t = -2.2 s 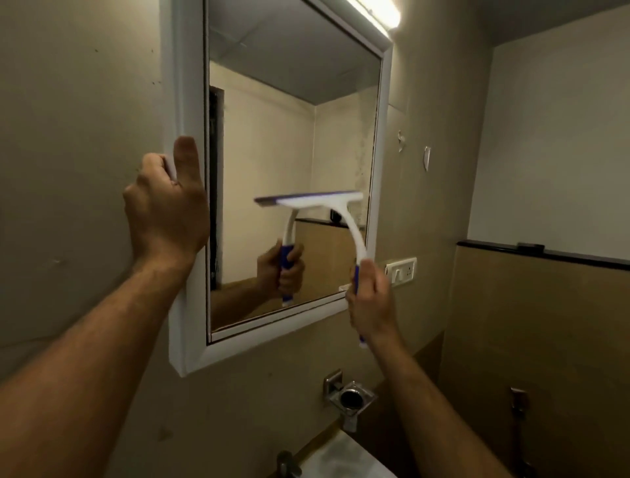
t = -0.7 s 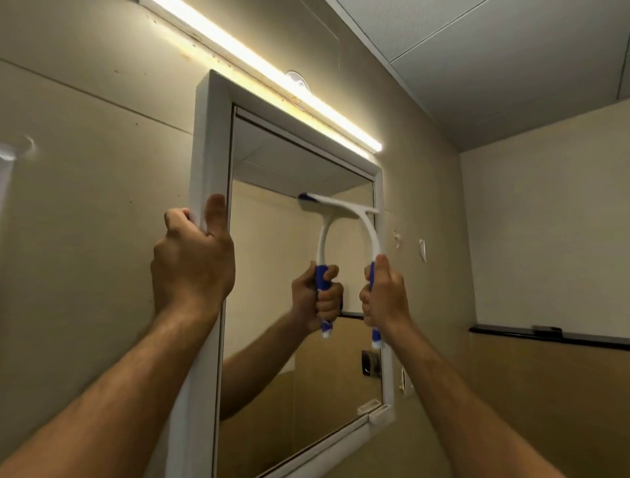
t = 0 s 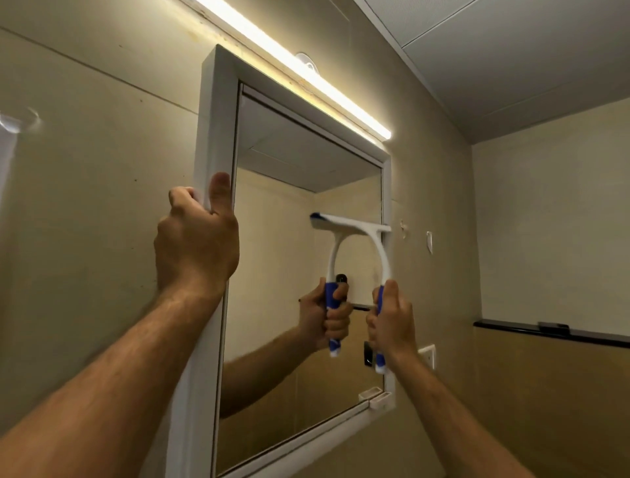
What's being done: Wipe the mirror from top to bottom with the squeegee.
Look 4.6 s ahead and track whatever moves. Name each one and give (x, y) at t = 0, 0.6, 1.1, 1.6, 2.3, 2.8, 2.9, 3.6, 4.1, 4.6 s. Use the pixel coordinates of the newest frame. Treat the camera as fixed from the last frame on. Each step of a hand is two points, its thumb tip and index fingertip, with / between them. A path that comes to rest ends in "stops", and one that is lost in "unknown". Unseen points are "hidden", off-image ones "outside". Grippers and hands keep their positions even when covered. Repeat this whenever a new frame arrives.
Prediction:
white and blue squeegee: (385, 266) (385, 286) (384, 254) (388, 272) (388, 333) (390, 327) (390, 359) (392, 392) (397, 410) (388, 423)
left hand: (333, 280)/(344, 300) (332, 296)/(340, 316) (318, 270)/(331, 288) (286, 244)/(307, 274) (278, 308)/(294, 328) (308, 330)/(313, 348) (277, 321)/(294, 340) (214, 221)/(208, 263) (216, 222)/(213, 272) (212, 222)/(210, 272)
right hand: (388, 278)/(371, 303) (389, 299)/(371, 323) (389, 266)/(372, 289) (394, 283)/(376, 306) (394, 348)/(377, 376) (397, 341)/(378, 368) (397, 375)/(377, 405) (408, 414)/(372, 433) (413, 431)/(386, 470) (404, 449)/outside

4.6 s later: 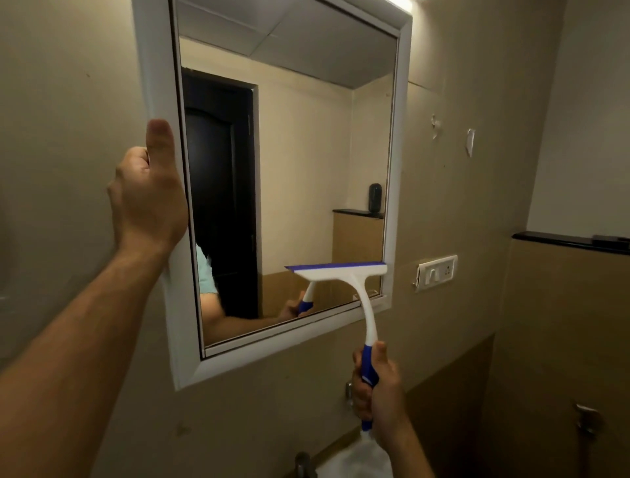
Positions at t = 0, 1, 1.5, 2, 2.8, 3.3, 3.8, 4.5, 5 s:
white and blue squeegee: (369, 320) (379, 295) (378, 293) (380, 332) (372, 265) (381, 127) (384, 131) (379, 81) (389, 119)
left hand: (151, 119)/(171, 176) (150, 119)/(172, 164) (154, 121)/(170, 179) (155, 123)/(171, 178) (153, 122)/(171, 175) (160, 103)/(205, 180) (307, 152)/(341, 170) (316, 133)/(323, 155) (327, 155)/(334, 177)
right hand: (378, 342)/(351, 366) (390, 313)/(366, 336) (389, 315)/(359, 337) (393, 353)/(365, 376) (385, 284)/(355, 303) (399, 139)/(367, 174) (398, 146)/(364, 177) (396, 88)/(366, 128) (405, 131)/(375, 165)

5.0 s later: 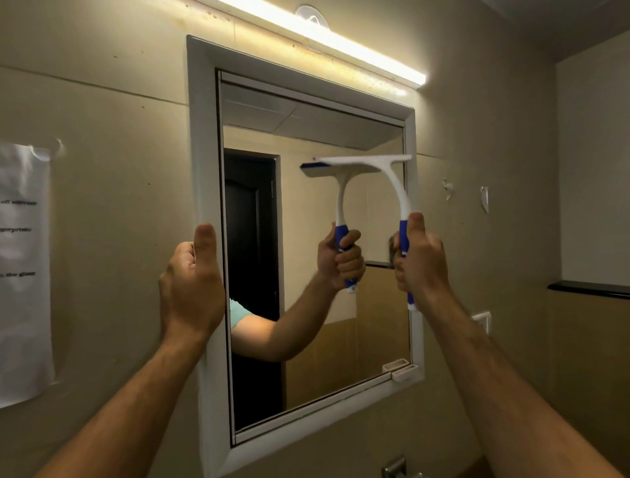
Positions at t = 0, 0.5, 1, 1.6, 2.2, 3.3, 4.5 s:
white and blue squeegee: (403, 201) (404, 253) (405, 266) (406, 328) (406, 363) (409, 408) (394, 439)
left hand: (347, 228)/(354, 249) (361, 265)/(364, 290) (357, 275)/(362, 299) (244, 276)/(266, 291) (202, 252)/(209, 290) (206, 280)/(209, 318) (199, 282)/(208, 308)
right hand: (418, 211)/(394, 241) (416, 264)/(396, 294) (417, 279)/(395, 308) (418, 343)/(394, 371) (418, 385)/(394, 410) (420, 428)/(399, 454) (403, 458)/outside

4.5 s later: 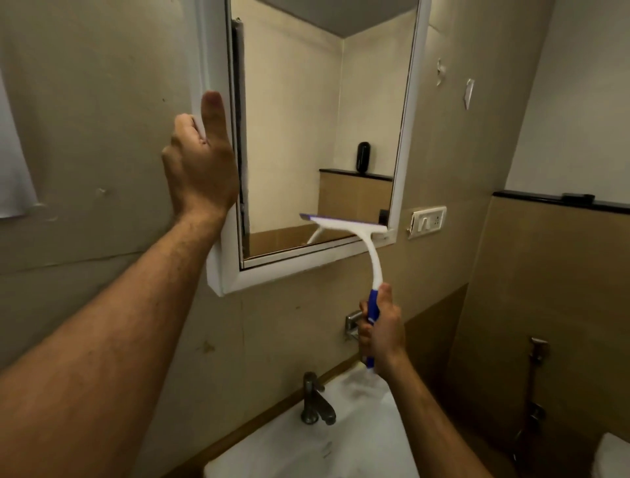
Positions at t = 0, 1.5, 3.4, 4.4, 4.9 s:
white and blue squeegee: (377, 271) (339, 173) (334, 144) (334, 268) (334, 266)
left hand: (206, 95)/(212, 136) (195, 68)/(211, 117) (176, 38)/(215, 84) (179, 98)/(211, 136) (180, 99)/(211, 139)
right hand: (384, 282)/(360, 308) (347, 189)/(320, 221) (336, 157)/(313, 199) (339, 287)/(323, 320) (337, 285)/(321, 317)

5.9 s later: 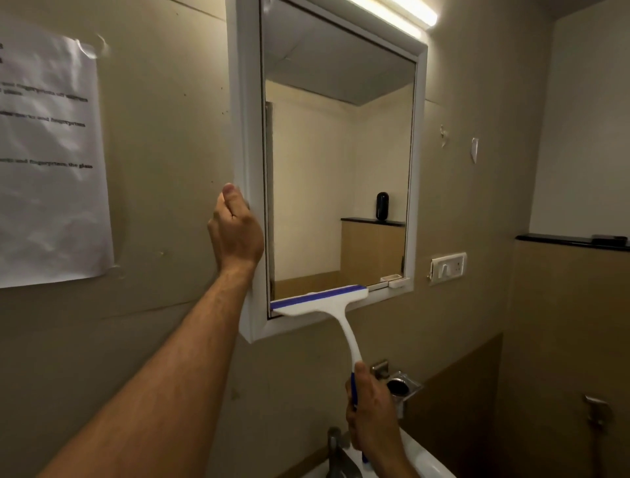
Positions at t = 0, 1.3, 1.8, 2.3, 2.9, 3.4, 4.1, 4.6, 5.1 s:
white and blue squeegee: (353, 349) (414, 128) (405, 211) (404, 239) (402, 255) (400, 261) (406, 269) (406, 280) (411, 307)
left hand: (223, 185)/(246, 212) (335, 159)/(347, 179) (269, 68)/(272, 114) (246, 66)/(250, 108) (242, 69)/(240, 98) (241, 181)/(249, 216) (240, 191)/(244, 203) (239, 193)/(245, 206) (242, 205)/(241, 211)
right hand: (357, 364)/(345, 391) (424, 132)/(401, 164) (411, 221)/(393, 246) (413, 246)/(392, 274) (411, 264)/(390, 289) (409, 273)/(388, 293) (416, 280)/(395, 304) (414, 291)/(398, 316) (423, 316)/(404, 343)

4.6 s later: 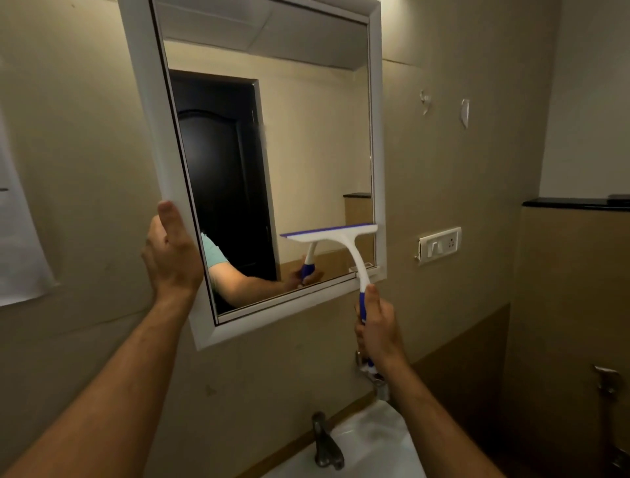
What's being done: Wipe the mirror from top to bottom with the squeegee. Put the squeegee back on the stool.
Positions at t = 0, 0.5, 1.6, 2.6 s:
white and blue squeegee: (362, 274) (369, 303) outside outside
left hand: (156, 203)/(178, 212) (160, 217)/(175, 218) outside outside
right hand: (370, 286)/(355, 312) (379, 312)/(363, 340) outside outside

